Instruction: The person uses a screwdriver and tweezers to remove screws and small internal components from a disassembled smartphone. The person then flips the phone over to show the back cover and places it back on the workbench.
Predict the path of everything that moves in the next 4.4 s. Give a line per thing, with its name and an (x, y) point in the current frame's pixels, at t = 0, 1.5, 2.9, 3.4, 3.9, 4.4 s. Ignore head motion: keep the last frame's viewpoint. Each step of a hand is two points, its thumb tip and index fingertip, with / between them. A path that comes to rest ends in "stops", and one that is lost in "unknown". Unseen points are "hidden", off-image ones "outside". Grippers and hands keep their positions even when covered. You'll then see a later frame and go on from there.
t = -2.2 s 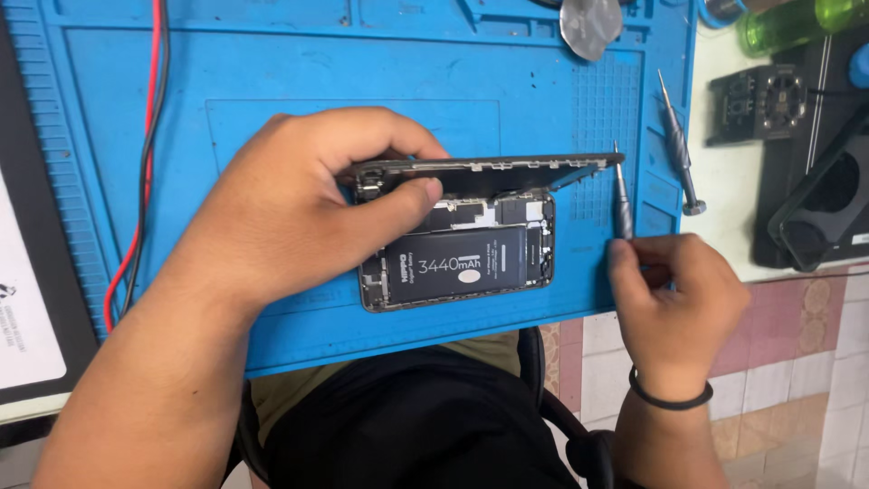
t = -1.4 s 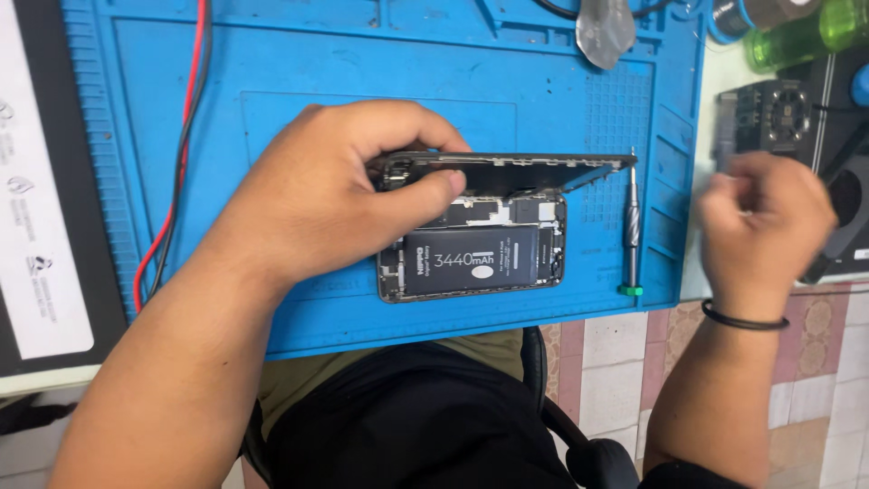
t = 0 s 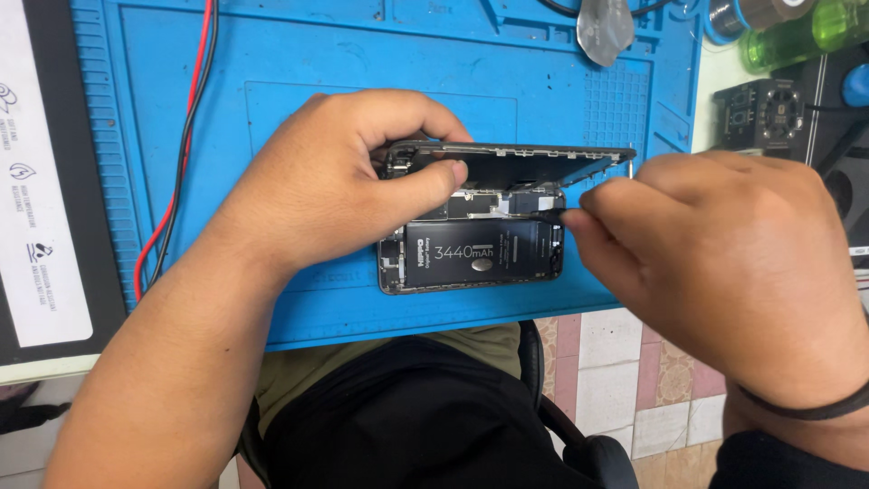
silver screwdriver with black cap: (559, 215) (796, 208) hidden hidden outside outside
left hand: (457, 177)/(465, 156) (448, 181)/(455, 162) (438, 187)/(443, 172) (440, 181)/(450, 160) (439, 180)/(448, 162) (448, 174)/(452, 157)
right hand: (578, 224)/(625, 229) (776, 218)/(813, 198) outside outside outside outside

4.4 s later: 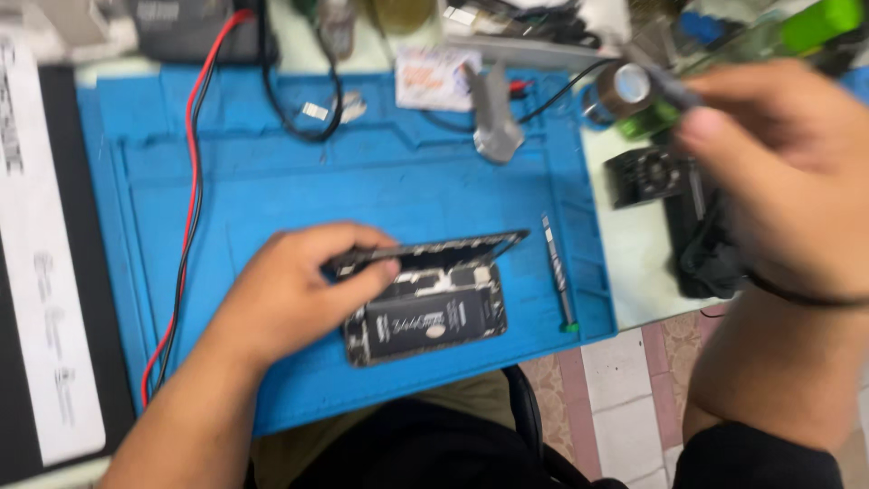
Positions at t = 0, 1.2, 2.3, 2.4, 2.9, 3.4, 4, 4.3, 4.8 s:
silver screwdriver with black cap: (675, 92) (495, 283) hidden hidden hidden hidden (611, 229) (535, 229) (530, 234)
right hand: (694, 130)/(689, 109) (508, 297)/(515, 281) (515, 298)/(497, 277) (517, 299)/(481, 276) (512, 298)/(481, 273) (508, 313)/(496, 271) (627, 245)/(639, 221) (543, 247)/(551, 224) (538, 264)/(484, 186)

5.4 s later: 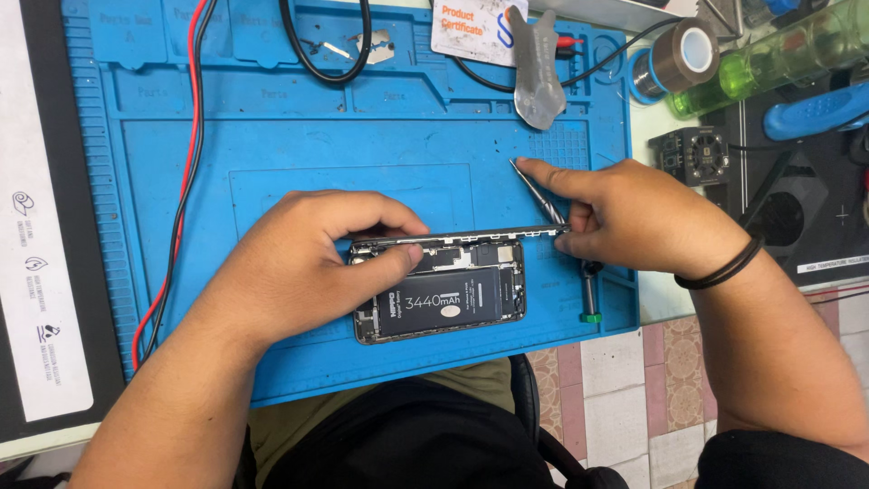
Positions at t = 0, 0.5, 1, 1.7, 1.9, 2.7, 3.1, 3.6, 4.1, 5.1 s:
opened smartphone with raised screen: (441, 283) (442, 282) (435, 276) (419, 281) (417, 280) (406, 288) (405, 289) (418, 277) (426, 283) (424, 287)
silver screwdriver with black cap: (551, 212) (553, 238) (750, 211) hidden hidden hidden hidden (458, 292) (619, 231) (546, 218)
left hand: (418, 259)/(425, 239) (416, 260)/(423, 239) (425, 244)/(434, 223) (424, 237)/(433, 216) (424, 236)/(432, 217) (421, 239)/(430, 217) (424, 242)/(428, 219) (413, 241)/(422, 218) (394, 256)/(402, 234) (400, 262)/(409, 239)
right hand: (556, 250)/(513, 158) (558, 277)/(521, 153) (728, 249)/(728, 208) (440, 293)/(433, 281) (439, 290)/(433, 278) (428, 304)/(394, 267) (423, 302)/(396, 259) (511, 319)/(503, 290) (629, 245)/(646, 238) (553, 258)/(505, 151)

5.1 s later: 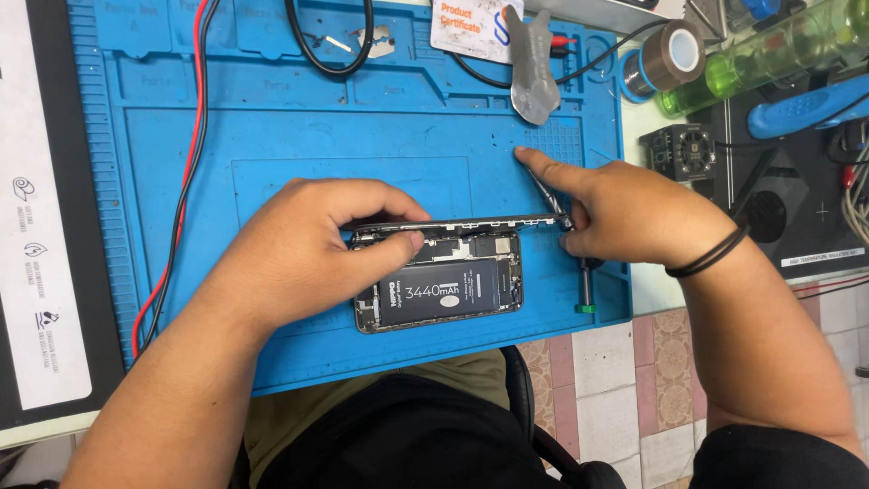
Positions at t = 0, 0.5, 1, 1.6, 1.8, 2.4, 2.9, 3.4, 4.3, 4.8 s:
opened smartphone with raised screen: (439, 272) (439, 268) (436, 259) (424, 265) (424, 264) (421, 268) (418, 272) (420, 269) (433, 262) (439, 266)
silver screwdriver with black cap: (557, 208) (631, 212) (487, 274) hidden hidden hidden hidden hidden (497, 250) (622, 206)
left hand: (415, 246)/(423, 225) (420, 240)/(428, 219) (427, 223)/(435, 205) (426, 219)/(445, 200) (428, 218)/(445, 202) unknown
right hand: (564, 248)/(515, 143) (662, 250)/(647, 189) (560, 296)/(561, 275) (446, 248)/(447, 241) (445, 247)/(447, 239) (443, 245)/(447, 237) (426, 262)/(432, 232) (416, 254)/(403, 211) (533, 264)/(543, 237) (634, 220)/(654, 212)

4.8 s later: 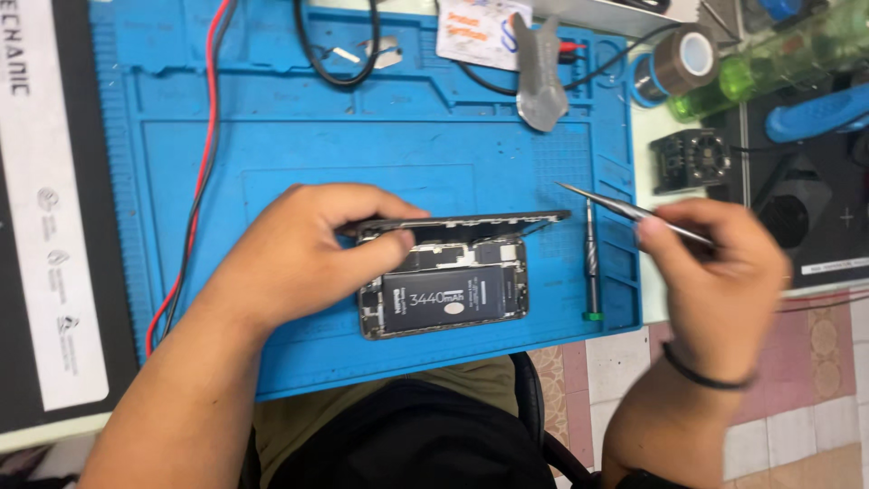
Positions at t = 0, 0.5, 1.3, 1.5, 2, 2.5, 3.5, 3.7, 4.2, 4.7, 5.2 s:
opened smartphone with raised screen: (445, 273) (446, 277) (444, 275) (445, 276) (448, 276) (443, 262) (439, 259) (438, 256) (438, 257) (438, 256) (431, 260)
silver screwdriver with black cap: (634, 213) (569, 216) (590, 231) (631, 225) (646, 230) stops
left hand: (405, 243)/(425, 222) (405, 251)/(421, 229) (411, 248)/(426, 229) (409, 249)/(423, 231) (409, 246)/(425, 224) (420, 234)/(433, 217) stops
right hand: (647, 227)/(668, 219) (569, 249)/(560, 191) (592, 273)/(572, 152) (615, 257)/(629, 166) (649, 246)/(664, 215) (402, 312)/(391, 283) (424, 300)/(396, 275) (420, 301)/(396, 274) (412, 306)/(402, 270) (416, 301)/(414, 285) (428, 314)/(425, 296)

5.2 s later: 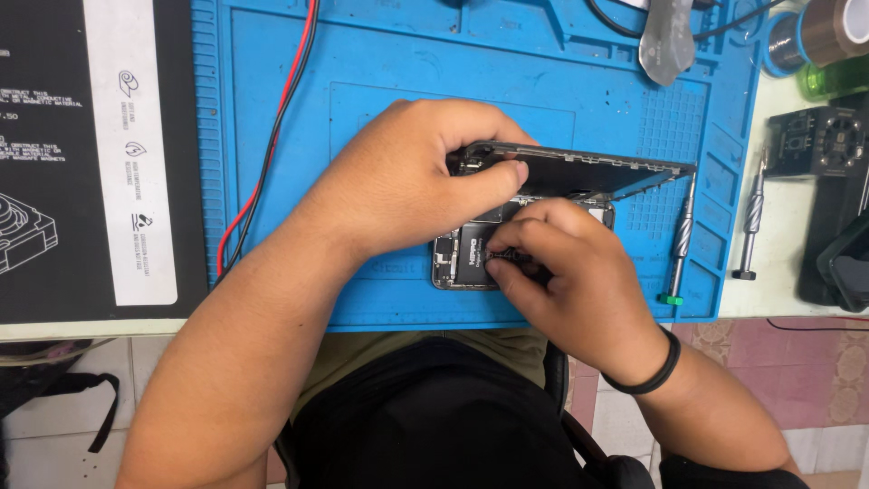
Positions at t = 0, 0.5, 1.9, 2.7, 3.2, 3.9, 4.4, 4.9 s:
opened smartphone with raised screen: (516, 211) (533, 211) (531, 228) stops
small metal bracket: (501, 254) hidden (688, 98) stops
left hand: (514, 175)/(526, 157) (503, 179)/(514, 161) (500, 185)/(512, 167) (512, 180)/(525, 162) stops
right hand: (495, 269)/(495, 250) (487, 271)/(483, 253) (648, 225)/(665, 208) (542, 231)/(561, 213) (544, 229)/(562, 215) (547, 225)/(564, 220) (552, 236)/(572, 230) (547, 236)/(562, 213)

